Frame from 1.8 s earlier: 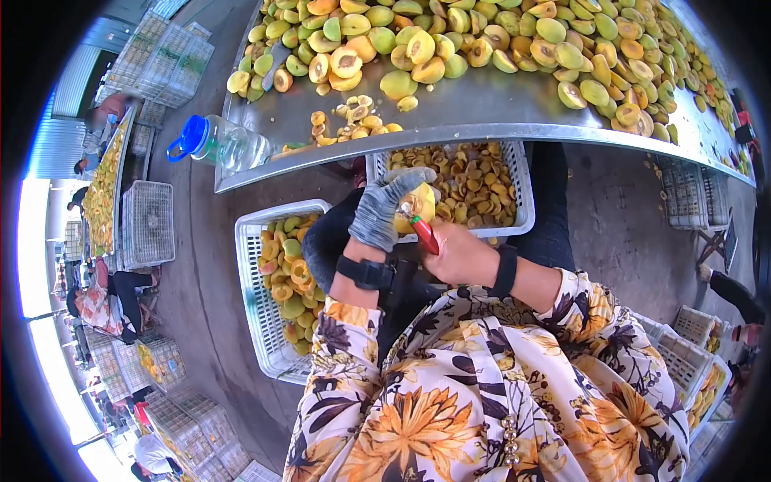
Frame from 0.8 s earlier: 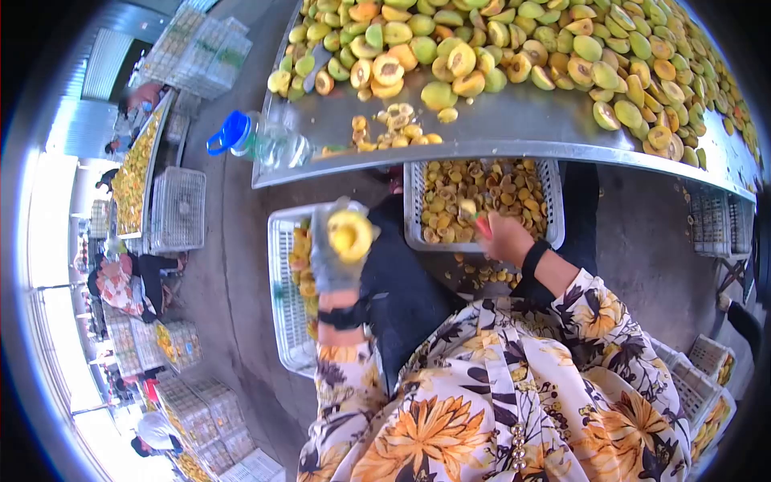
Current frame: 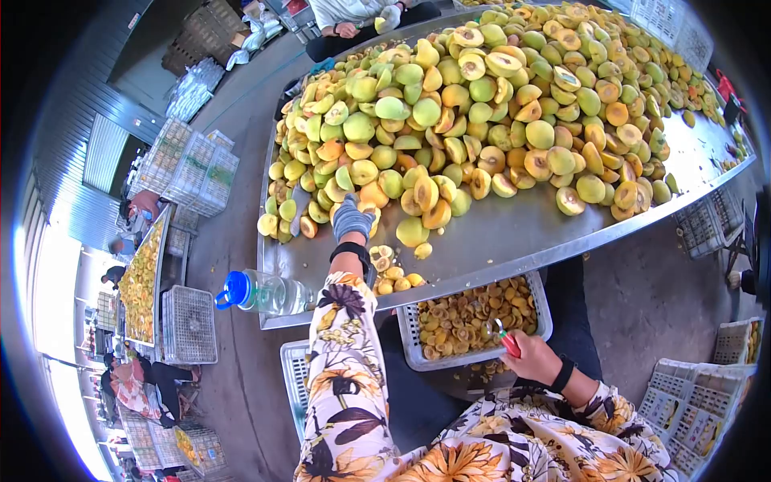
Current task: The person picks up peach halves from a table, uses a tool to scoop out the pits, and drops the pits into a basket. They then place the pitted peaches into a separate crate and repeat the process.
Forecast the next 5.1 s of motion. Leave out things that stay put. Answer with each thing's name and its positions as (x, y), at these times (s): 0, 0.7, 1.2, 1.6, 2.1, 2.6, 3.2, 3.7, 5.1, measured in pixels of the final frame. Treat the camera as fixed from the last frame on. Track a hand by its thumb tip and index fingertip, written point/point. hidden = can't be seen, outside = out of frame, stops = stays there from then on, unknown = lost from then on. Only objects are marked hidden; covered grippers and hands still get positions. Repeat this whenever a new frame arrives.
red-handled pitting tool: (507, 341) (469, 321) (464, 358) (460, 374) (455, 375) (446, 381) (475, 338) (498, 340) (460, 371)
yellow peach half: (366, 214) (443, 323) (446, 346) (448, 359) (445, 367) (441, 361) hidden hidden hidden
orange-yellow peach half: (363, 235) (363, 235) (363, 235) (363, 235) (363, 235) (363, 235) (363, 235) (372, 221) (447, 358)
left hand: (375, 216)/(351, 202) (423, 326)/(421, 297) (404, 333)/(428, 310) (432, 331)/(446, 325) (438, 338)/(447, 332) (426, 330)/(439, 328) (332, 366)/(320, 358) (380, 224)/(358, 221) (439, 338)/(448, 329)
right hand: (502, 355)/(510, 341) (447, 334)/(449, 333) (460, 377)/(470, 364) (466, 388)/(469, 375) (453, 400)/(460, 386) (444, 410)/(446, 407) (474, 359)/(483, 342) (492, 355)/(499, 327) (468, 382)/(470, 372)

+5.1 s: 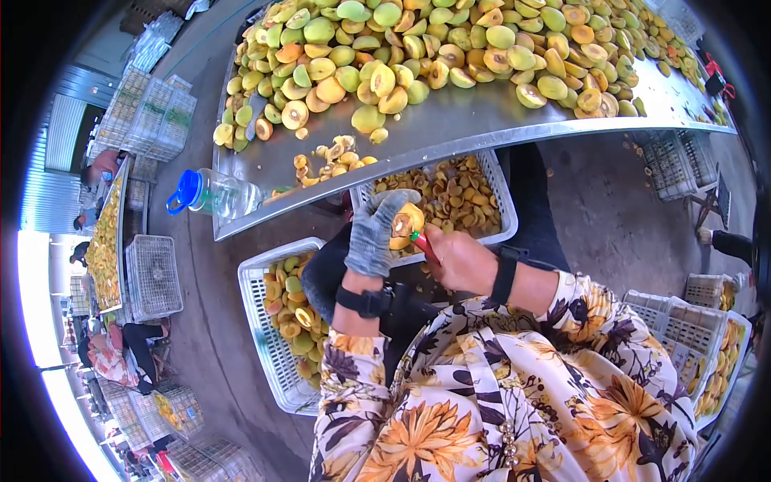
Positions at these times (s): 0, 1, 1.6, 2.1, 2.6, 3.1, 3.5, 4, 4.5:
red-handled pitting tool: (422, 243) (401, 245) (409, 216) (410, 222) (424, 233) (415, 239) (426, 224) (461, 289) (494, 316)
orange-yellow peach half: (406, 224) (390, 217) (390, 240) (372, 219) (403, 216) (396, 224) (376, 224) (321, 299) (369, 367)
left hand: (395, 198)/(405, 193) (368, 190)/(379, 187) (343, 184)/(393, 188) (332, 206)/(368, 195) (369, 203)/(388, 192) (385, 187)/(403, 192) (336, 199)/(377, 197) (284, 281)/(315, 260) (323, 344)/(343, 294)
right hand: (431, 257)/(432, 245) (405, 265)/(405, 255) (394, 243)/(407, 220) (402, 239)/(408, 207) (424, 252)/(427, 224) (420, 256)/(421, 240) (420, 244)/(428, 202) (469, 305)/(464, 284) (504, 325)/(499, 315)

